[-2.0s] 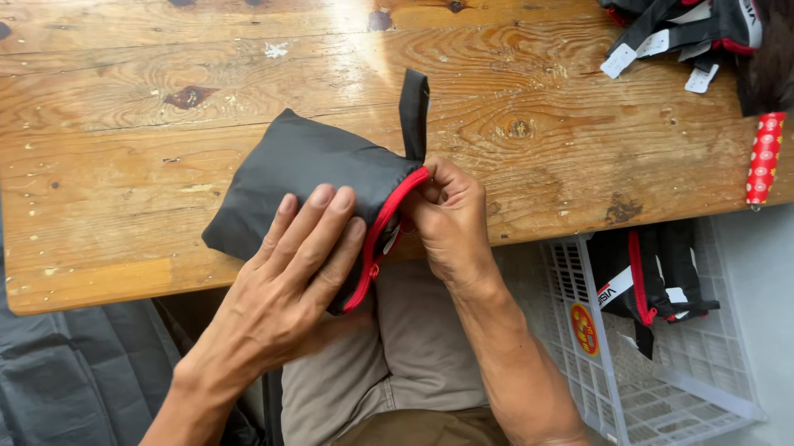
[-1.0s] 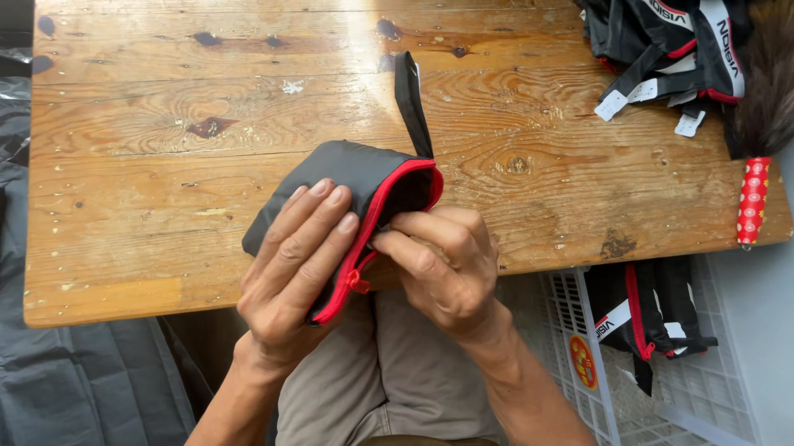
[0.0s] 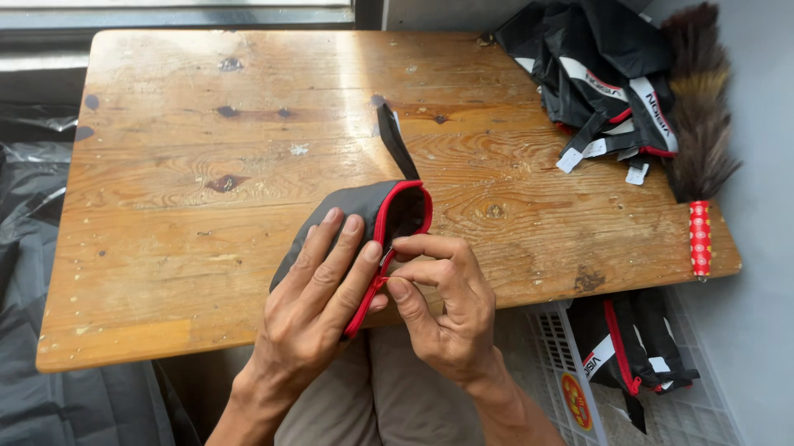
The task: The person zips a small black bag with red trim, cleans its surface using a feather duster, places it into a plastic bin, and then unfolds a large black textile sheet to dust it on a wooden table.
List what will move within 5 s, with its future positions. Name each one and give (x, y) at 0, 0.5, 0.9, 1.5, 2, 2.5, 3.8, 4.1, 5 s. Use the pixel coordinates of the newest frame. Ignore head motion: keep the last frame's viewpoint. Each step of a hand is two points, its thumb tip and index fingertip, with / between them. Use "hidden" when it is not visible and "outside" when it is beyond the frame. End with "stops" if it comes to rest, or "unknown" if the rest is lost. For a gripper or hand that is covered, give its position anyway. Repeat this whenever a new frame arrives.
brown feather duster with red handle: (700, 130) (700, 130) (700, 130) (700, 130) (700, 130) (700, 130) hidden (653, 118) (419, 212)
left hand: (381, 304)/(376, 254) (392, 306)/(382, 260) (406, 314)/(398, 269) (453, 332)/(431, 296) (360, 234)/(297, 176) (355, 213)/(353, 193) (425, 299)/(396, 239) (427, 306)/(395, 239) (412, 292)/(397, 246)
right hand: (399, 288)/(399, 281) (421, 250)/(422, 245) (443, 214)/(446, 210) (441, 198)/(434, 189) (385, 219)/(435, 149) (338, 212)/(355, 169) unknown

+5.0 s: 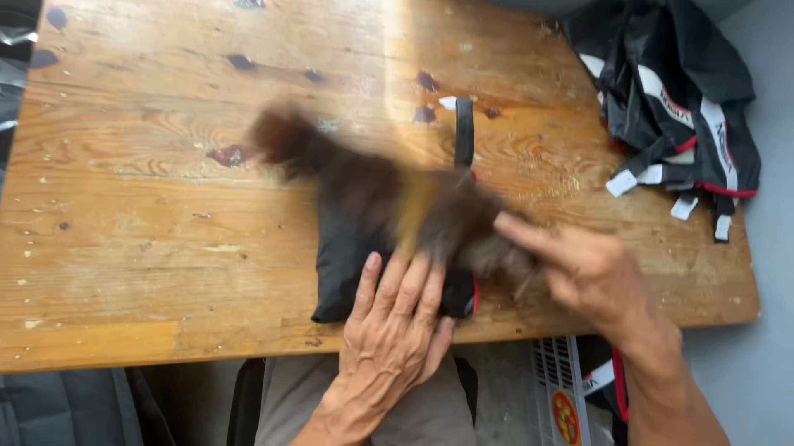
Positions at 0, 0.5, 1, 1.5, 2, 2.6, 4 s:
small black zip bag with red trim: (387, 254) (387, 254) (387, 254) (399, 245) (401, 240) (413, 212) (357, 207)
brown feather duster with red handle: (459, 223) (411, 355) (425, 355) (557, 190) (595, 136) (614, 107) (473, 205)
left hand: (449, 322)/(443, 269) (271, 420)/(130, 302) (263, 353)/(224, 237) (371, 292)/(341, 230) (355, 272)/(296, 196) (341, 250)/(352, 212) (438, 310)/(439, 267)
right hand: (566, 273)/(507, 234) (525, 349)/(470, 342) (526, 372)/(481, 359) (643, 272)/(609, 232) (586, 220)/(607, 262) (603, 225)/(561, 206) (572, 257)/(524, 207)

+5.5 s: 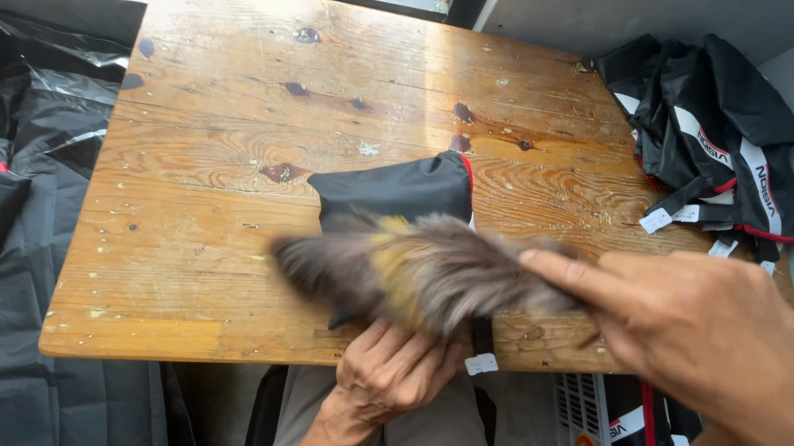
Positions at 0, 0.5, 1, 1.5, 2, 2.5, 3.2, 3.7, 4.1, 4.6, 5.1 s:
small black zip bag with red trim: (395, 223) (395, 223) (395, 223) (395, 223) (395, 223) (395, 223) (395, 223) (364, 228) (262, 216) (373, 260) (376, 241)
brown feather duster with red handle: (465, 270) (539, 232) (513, 277) (464, 251) (512, 144) (486, 158) (585, 203) (445, 322) (494, 175) (449, 104) (446, 305)
left hand: (463, 351)/(439, 359) (452, 334)/(452, 301) (443, 321)/(448, 294) (448, 323)/(444, 301) (439, 318)/(441, 290) (416, 350)/(420, 329) (439, 244)/(387, 139) (364, 273)/(280, 199) (215, 303)/(46, 171) (353, 314)/(266, 218) (315, 236)/(276, 175)
right hand: (609, 304)/(529, 257) (590, 287)/(593, 264) (553, 318)/(551, 312) (534, 272)/(536, 268) (553, 179)/(587, 203) (551, 200)/(558, 203) (605, 273)/(613, 243) (474, 345)/(435, 320) (533, 229)/(526, 200) (482, 171)/(475, 141) (532, 321)/(501, 295)

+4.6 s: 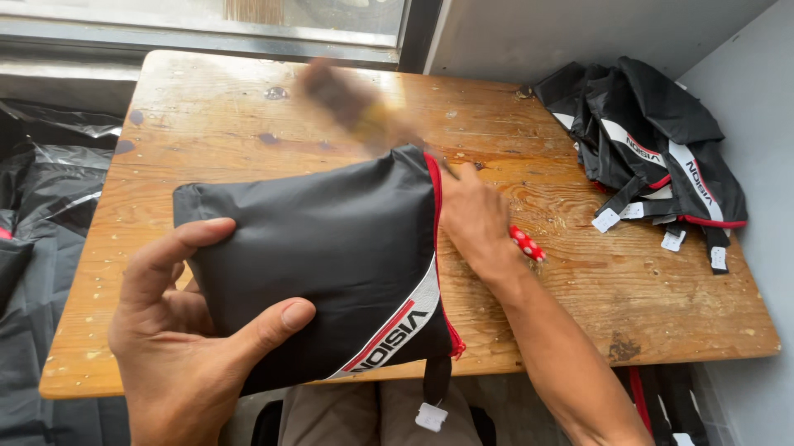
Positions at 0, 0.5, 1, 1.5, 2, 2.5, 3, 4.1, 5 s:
small black zip bag with red trim: (320, 266) (344, 261) (346, 279) (303, 228) (338, 239) (327, 248) (353, 312) (346, 298) (354, 308)
brown feather duster with red handle: (397, 136) (408, 310) (411, 227) (381, 401) (539, 252) (447, 264) (452, 271) (353, 175) (353, 175)
left hand: (306, 314)/(226, 240) (286, 261)/(248, 212) (333, 282)/(253, 203) (253, 234)/(196, 185) (312, 240)/(288, 211) (307, 237)/(287, 217) (333, 280)/(257, 229) (305, 341)/(245, 291) (307, 368)/(285, 334)
right hand: (436, 190)/(428, 165) (492, 318)/(459, 296) (495, 261)/(457, 231) (450, 403)/(421, 395) (572, 328)/(576, 300) (509, 343)/(488, 306) (535, 334)/(512, 296) (420, 302)/(415, 246) (400, 359)/(404, 312)

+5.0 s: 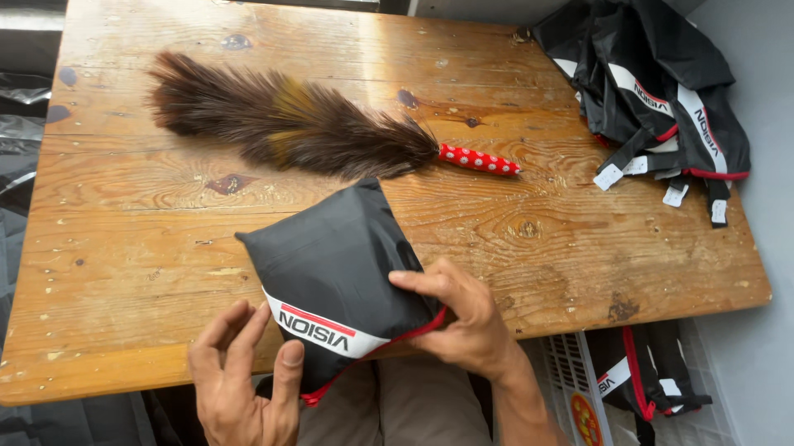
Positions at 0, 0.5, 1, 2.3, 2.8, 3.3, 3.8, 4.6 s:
small black zip bag with red trim: (341, 282) (470, 377) (616, 431) (591, 368) (621, 357) (603, 357) (602, 364) (602, 364)
left hand: (293, 351)/(266, 316) (460, 407)/(437, 329) outside/(649, 383) (609, 368)/(629, 341) (676, 391)/(685, 371) (619, 421)/(623, 379) (583, 424)/(618, 379) unknown
right hand: (393, 334)/(396, 285) outside/(522, 442) outside (616, 396)/(624, 386) (642, 389)/(636, 383) (643, 387)/(648, 385) (638, 386)/(646, 384) (567, 247)/(596, 215)

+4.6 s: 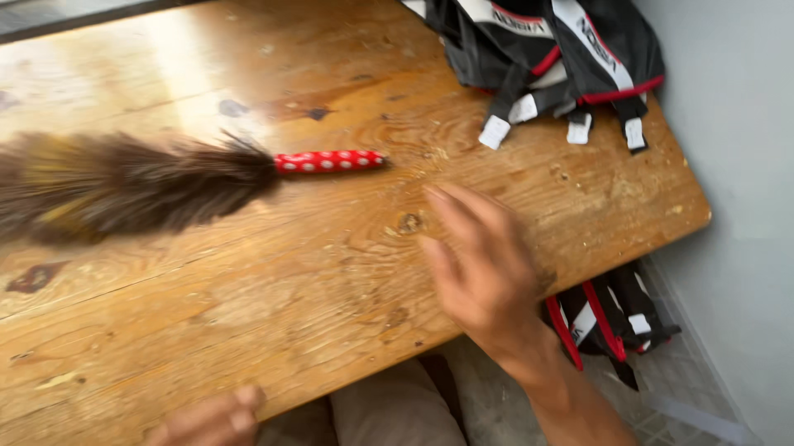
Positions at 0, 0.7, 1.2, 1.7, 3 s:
brown feather duster with red handle: (124, 183) (282, 114) outside (413, 231) hidden
right hand: (432, 250)/(443, 209) (410, 223)/(398, 191) (91, 222)/(83, 214) (497, 344)/(490, 308) (582, 157)/(594, 201)

